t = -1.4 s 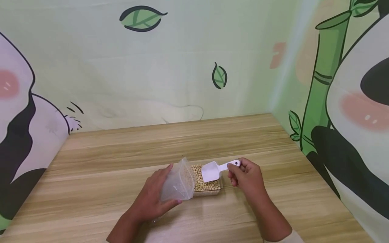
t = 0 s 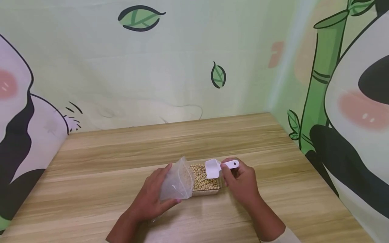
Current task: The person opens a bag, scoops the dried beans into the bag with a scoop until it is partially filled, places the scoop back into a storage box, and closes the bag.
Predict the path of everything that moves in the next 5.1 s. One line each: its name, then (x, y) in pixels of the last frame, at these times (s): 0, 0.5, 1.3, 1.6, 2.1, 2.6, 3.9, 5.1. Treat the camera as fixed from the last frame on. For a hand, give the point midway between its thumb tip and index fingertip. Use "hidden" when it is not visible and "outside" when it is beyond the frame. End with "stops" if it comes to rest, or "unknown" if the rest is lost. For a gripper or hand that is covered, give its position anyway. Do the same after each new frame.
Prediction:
white plastic scoop: (216, 168) (214, 172) (214, 172) (212, 171) (215, 165) (209, 169) (216, 164) (214, 168)
right hand: (218, 162) (215, 165) (220, 165) (221, 164) (224, 160) (218, 162) (222, 159) (210, 170)

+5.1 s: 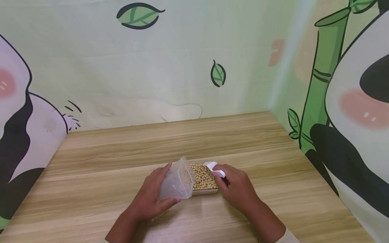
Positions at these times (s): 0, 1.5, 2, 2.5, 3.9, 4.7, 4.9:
white plastic scoop: (214, 167) (214, 171) (213, 171) (213, 168) (208, 168) stops
right hand: (210, 169) (217, 165) (220, 164) (222, 162) (218, 161) (211, 163) (213, 162)

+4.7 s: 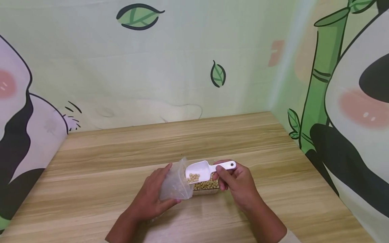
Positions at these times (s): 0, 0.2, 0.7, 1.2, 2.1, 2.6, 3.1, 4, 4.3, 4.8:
white plastic scoop: (204, 170) (205, 169) (208, 167) (216, 163) (216, 171) (214, 171) (213, 171) (213, 173) (213, 172) (213, 169)
right hand: (211, 163) (213, 162) (215, 160) (220, 158) (211, 169) (211, 168) (214, 166) (218, 164) (219, 164) (222, 161)

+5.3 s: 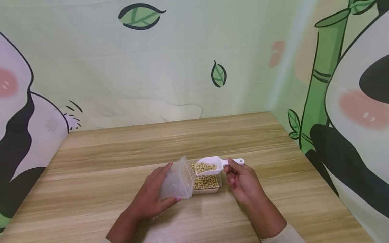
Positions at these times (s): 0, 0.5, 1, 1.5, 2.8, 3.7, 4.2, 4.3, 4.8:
white plastic scoop: (215, 165) (210, 166) (206, 168) (203, 171) (221, 165) (215, 171) stops
right hand: (223, 158) (220, 159) (214, 161) (210, 164) (223, 158) (212, 166) (213, 165) stops

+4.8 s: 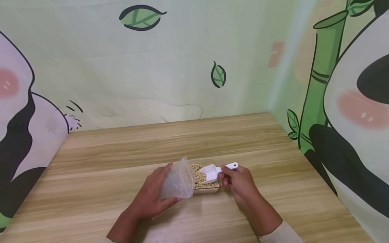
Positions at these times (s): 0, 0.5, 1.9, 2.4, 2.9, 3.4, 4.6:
white plastic scoop: (213, 172) (212, 172) (214, 164) (209, 166) (205, 169) (207, 168) (216, 170)
right hand: (216, 165) (218, 164) (223, 157) (218, 160) (212, 162) (213, 162) (212, 167)

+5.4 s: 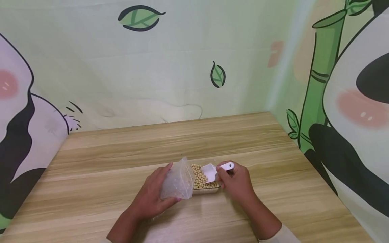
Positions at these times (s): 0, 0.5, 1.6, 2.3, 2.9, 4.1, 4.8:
white plastic scoop: (213, 171) (214, 171) (212, 170) (213, 166) (207, 169) (205, 170) (222, 163)
right hand: (213, 165) (215, 165) (220, 164) (222, 161) (215, 161) (211, 162) (222, 157)

